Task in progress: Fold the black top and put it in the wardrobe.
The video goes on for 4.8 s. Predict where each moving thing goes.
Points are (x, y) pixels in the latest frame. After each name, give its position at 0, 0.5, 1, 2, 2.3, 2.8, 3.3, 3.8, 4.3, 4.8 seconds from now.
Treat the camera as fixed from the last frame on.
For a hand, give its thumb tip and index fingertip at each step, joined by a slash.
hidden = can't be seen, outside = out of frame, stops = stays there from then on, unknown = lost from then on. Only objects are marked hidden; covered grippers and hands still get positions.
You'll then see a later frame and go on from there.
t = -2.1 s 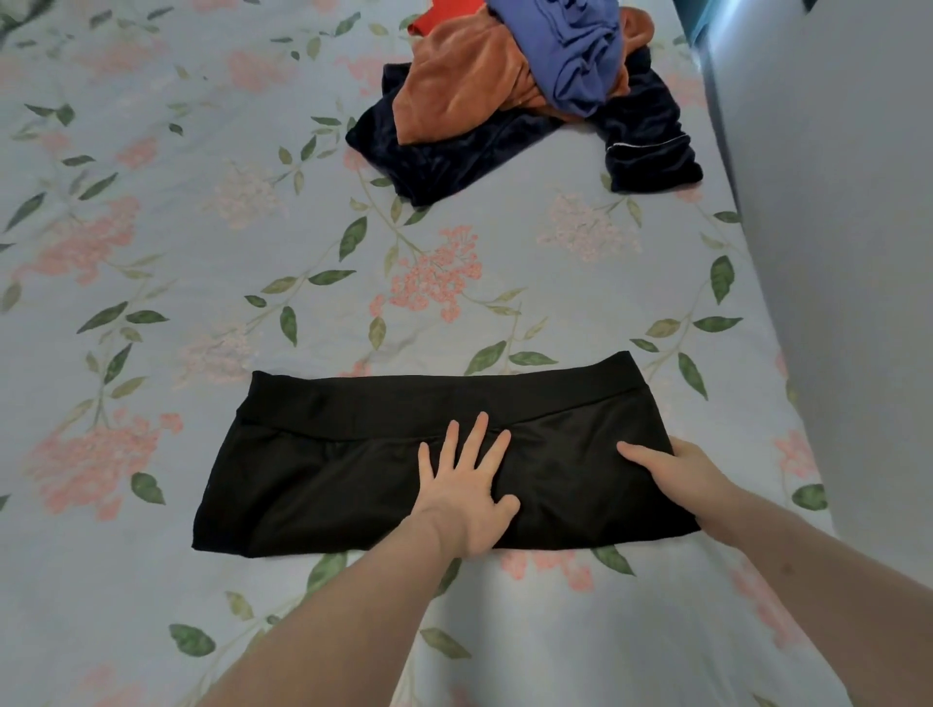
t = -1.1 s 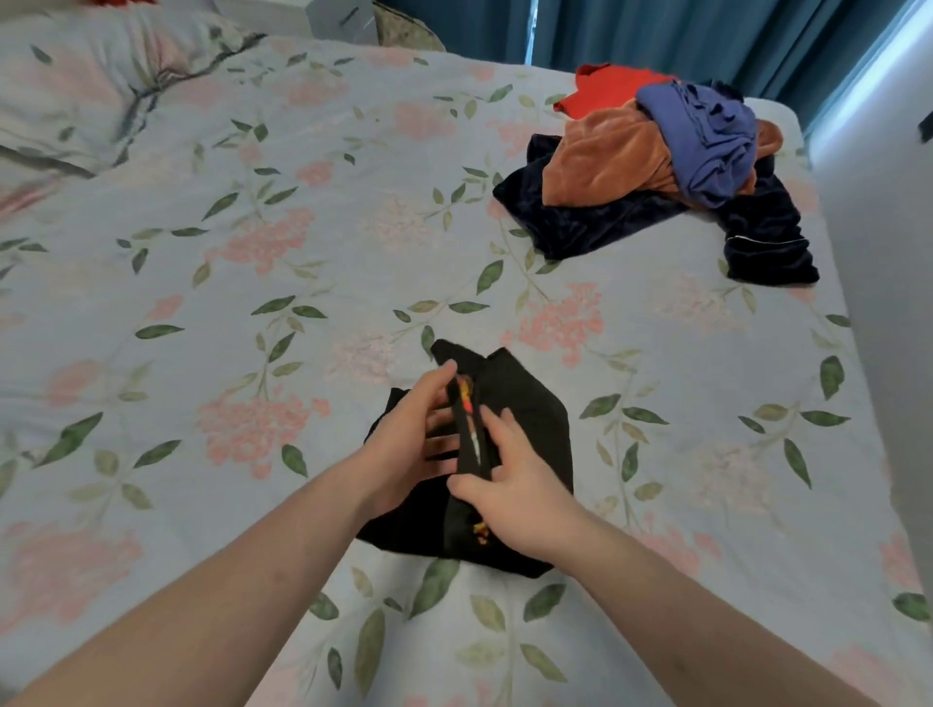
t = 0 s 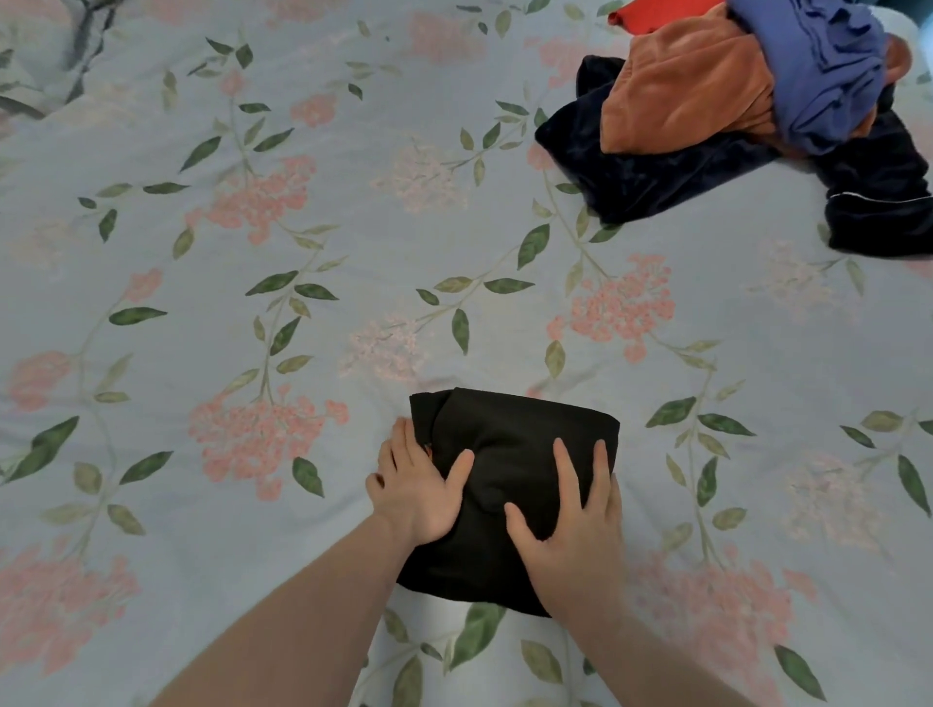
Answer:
black top: (503, 496) (500, 490) (501, 496) outside hidden hidden hidden hidden hidden hidden
left hand: (465, 446)/(403, 418) (466, 454)/(407, 438) (471, 448)/(408, 415) outside unknown
right hand: (507, 509)/(558, 440) (516, 506)/(555, 450) (531, 496)/(586, 444) outside/(763, 640) unknown

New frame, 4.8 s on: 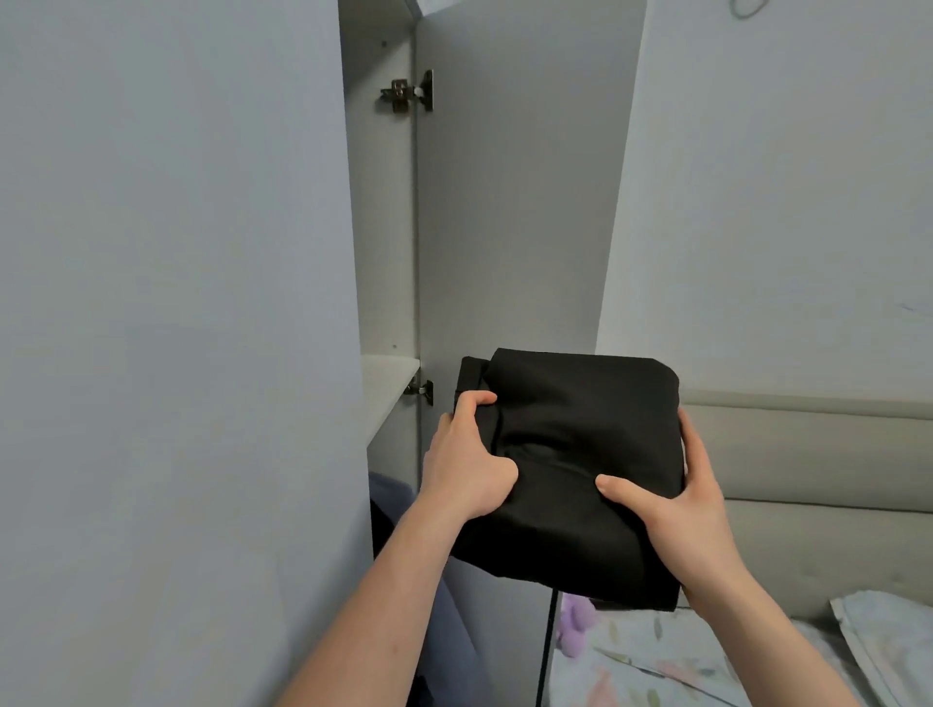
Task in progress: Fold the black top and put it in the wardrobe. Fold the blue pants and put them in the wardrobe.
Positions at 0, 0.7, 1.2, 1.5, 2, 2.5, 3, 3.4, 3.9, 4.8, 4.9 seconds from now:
black top: (569, 474) (462, 330) (412, 298) (383, 328) (353, 333) (337, 336) (354, 327) (354, 327) hidden hidden hidden
left hand: (498, 463)/(495, 394) (408, 353)/(392, 311) (368, 329)/(352, 314) (369, 373)/(333, 342) (350, 382)/(323, 346) (347, 386)/(325, 348) (383, 384)/(367, 338) (457, 398)/(446, 366) (565, 500)/(559, 468) unknown
right hand: (598, 480)/(667, 402) (470, 353)/(504, 297) (410, 313)/(444, 279) (388, 335)/(412, 303) (343, 339)/(331, 337) (333, 338)/(322, 343) (426, 377)/(415, 351) (514, 433)/(505, 405) (670, 628)/(687, 582) unknown

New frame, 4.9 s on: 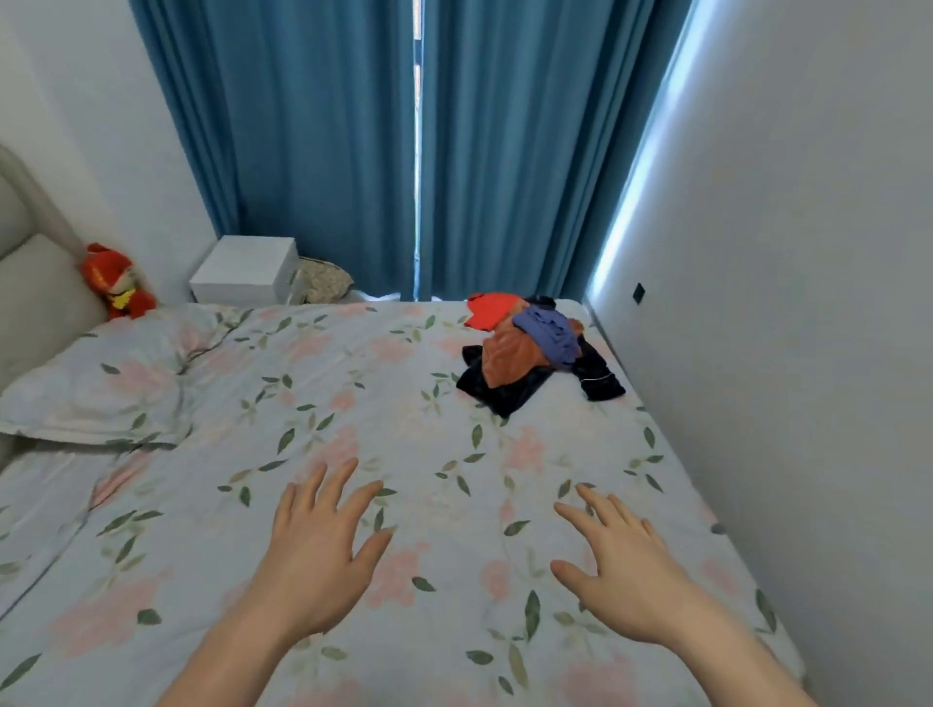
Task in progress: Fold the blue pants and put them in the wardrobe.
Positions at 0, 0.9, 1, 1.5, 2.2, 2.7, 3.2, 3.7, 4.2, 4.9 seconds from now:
left hand: (388, 517)/(381, 470) (923, 615)/(874, 559) outside/(892, 561) (922, 516)/(877, 478) (880, 491)/(820, 469) (919, 473)/(818, 454) (761, 377)/(721, 375) (717, 342)/(687, 338) (703, 360)/(672, 358) (622, 325)/(599, 327)
right hand: (551, 553)/(557, 493) outside outside outside (910, 459)/(868, 428) (888, 453)/(842, 423) (767, 374)/(732, 361) (730, 334)/(700, 326) (727, 335)/(696, 326) (627, 312)/(607, 311)

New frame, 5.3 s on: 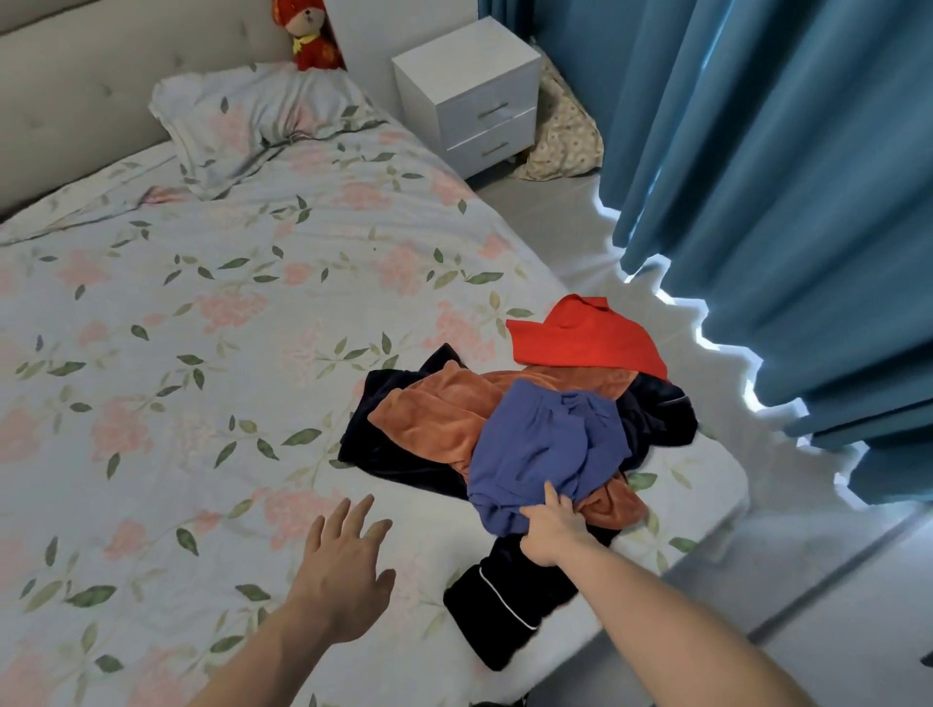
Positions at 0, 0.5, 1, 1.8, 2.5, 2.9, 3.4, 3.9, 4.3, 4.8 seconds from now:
blue pants: (544, 452) (532, 467) (183, 665) outside outside outside outside outside outside outside
left hand: (393, 559)/(387, 508) (365, 618)/(361, 556) outside outside unknown
right hand: (529, 536)/(520, 503) (491, 486)/(470, 481) outside outside outside outside outside outside unknown

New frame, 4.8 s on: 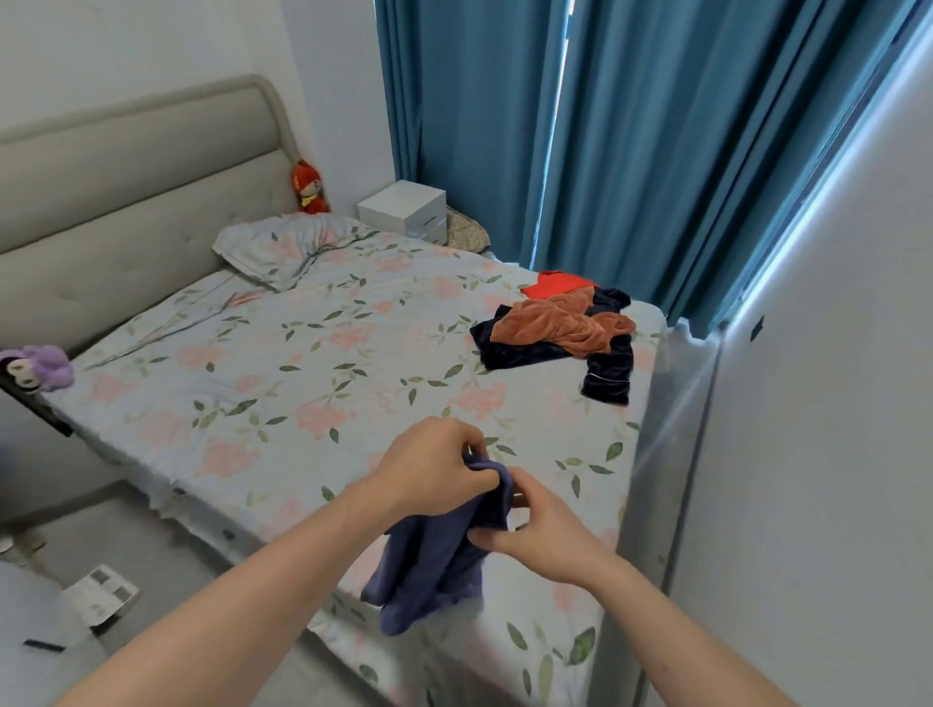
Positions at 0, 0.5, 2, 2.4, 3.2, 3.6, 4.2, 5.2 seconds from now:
blue pants: (437, 547) (455, 522) (426, 244) (418, 317) (437, 511) (439, 516) (439, 512) (477, 506)
left hand: (492, 470)/(480, 473) (396, 439)/(366, 462) (360, 140)/(370, 147) (358, 297)/(367, 301) (361, 590)/(371, 601) (380, 599)/(368, 612) (386, 587)/(393, 559) (440, 558)/(455, 549)
right hand: (478, 534)/(477, 486) (548, 486)/(547, 503) (535, 165)/(526, 149) (503, 329)/(489, 318) (465, 631)/(461, 624) (465, 645)/(462, 639) (467, 634)/(461, 634) (484, 547)/(494, 541)

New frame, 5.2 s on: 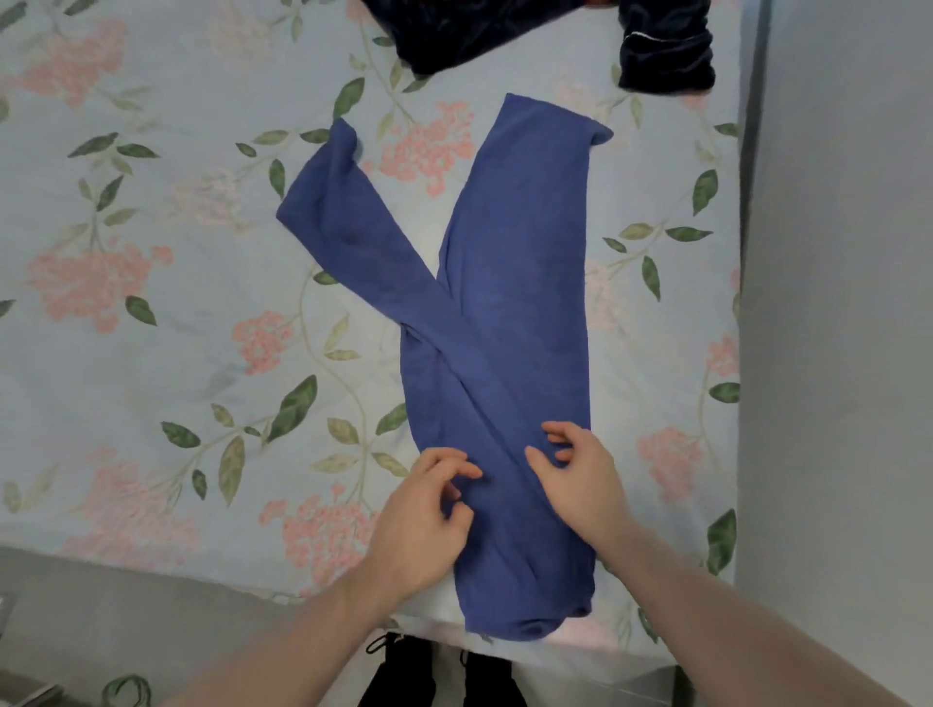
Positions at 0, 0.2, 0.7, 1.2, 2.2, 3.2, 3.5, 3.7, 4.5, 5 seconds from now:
blue pants: (496, 379) (492, 375) (496, 358) (498, 334) (507, 313) (512, 308) (513, 310) (504, 295) (516, 381) (518, 462)
left hand: (456, 512)/(481, 484) (391, 429)/(404, 404) (371, 368)/(371, 340) (431, 313)/(347, 261) (439, 311)/(337, 243) (438, 310)/(337, 245) (439, 309)/(338, 245) (435, 315)/(336, 243) (490, 311)/(452, 223) (483, 450)/(492, 446)
right hand: (530, 450)/(543, 428) (461, 391)/(495, 359) (586, 340)/(575, 342) (506, 312)/(523, 272) (548, 205)/(589, 191) (583, 100)/(595, 121) (562, 127)/(583, 139) (546, 111)/(548, 112) (549, 259)/(541, 257) (620, 470)/(598, 473)

